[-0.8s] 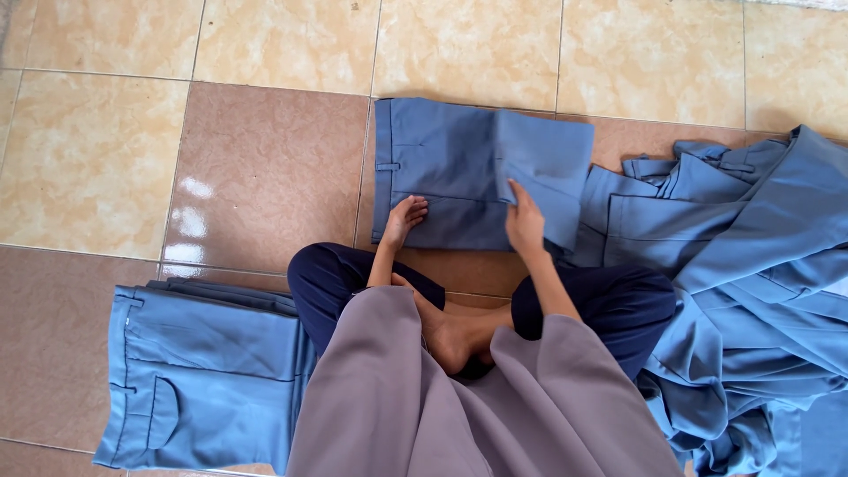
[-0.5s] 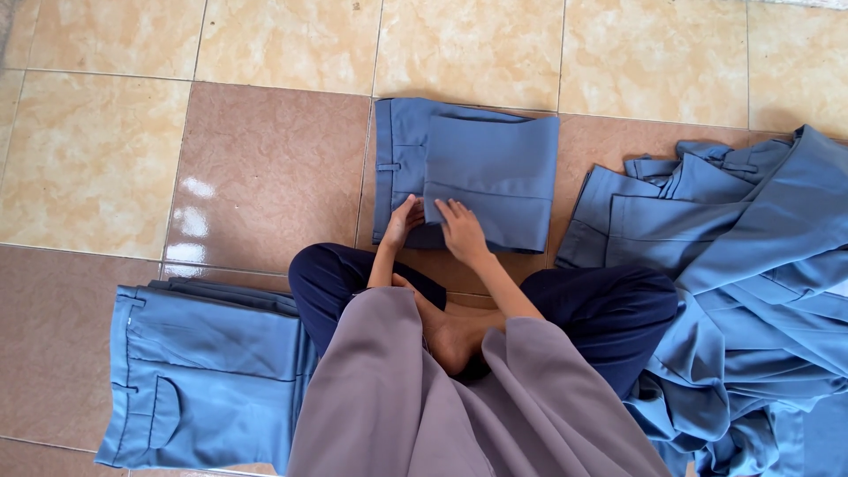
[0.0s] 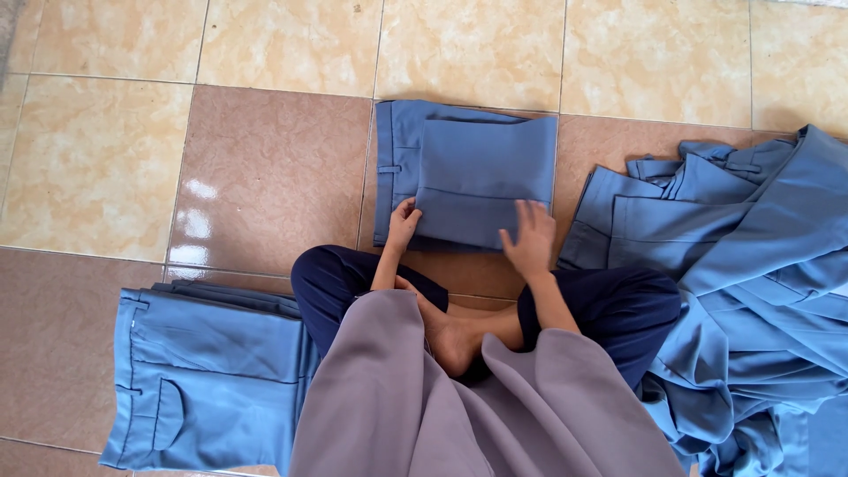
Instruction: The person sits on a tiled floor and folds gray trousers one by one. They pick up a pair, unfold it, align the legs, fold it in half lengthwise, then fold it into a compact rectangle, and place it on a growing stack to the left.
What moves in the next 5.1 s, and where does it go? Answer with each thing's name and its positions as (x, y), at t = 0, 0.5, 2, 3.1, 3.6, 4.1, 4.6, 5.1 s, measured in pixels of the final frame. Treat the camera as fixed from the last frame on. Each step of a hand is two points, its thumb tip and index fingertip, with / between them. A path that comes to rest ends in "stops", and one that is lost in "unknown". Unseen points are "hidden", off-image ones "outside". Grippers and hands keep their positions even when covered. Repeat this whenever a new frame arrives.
left hand: (421, 210)/(420, 197) (368, 198)/(355, 185) (436, 227)/(418, 228) (433, 211)/(414, 198) (425, 211)/(411, 201) (420, 218)/(405, 220) (414, 217)/(396, 190) (465, 207)/(444, 186)
right hand: (502, 228)/(519, 198) (503, 225)/(505, 202) (475, 240)/(480, 231) (509, 223)/(531, 215) (514, 218)/(524, 214) (516, 222)/(522, 224) (524, 226)/(546, 223) (511, 227)/(532, 206)

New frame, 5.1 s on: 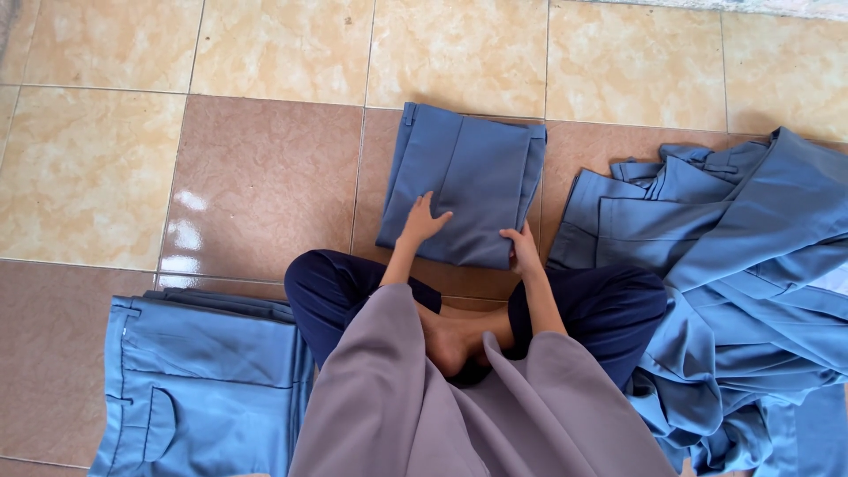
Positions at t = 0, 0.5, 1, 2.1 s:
blue-gray trousers: (464, 186) (533, 144) (495, 178) (476, 174)
left hand: (453, 213)/(433, 193) (513, 196)/(511, 183) (424, 198)/(417, 196) (410, 209)/(401, 212)
right hand: (498, 231)/(518, 211) (488, 192)/(488, 165) (439, 235)/(435, 224) (520, 225)/(534, 228)

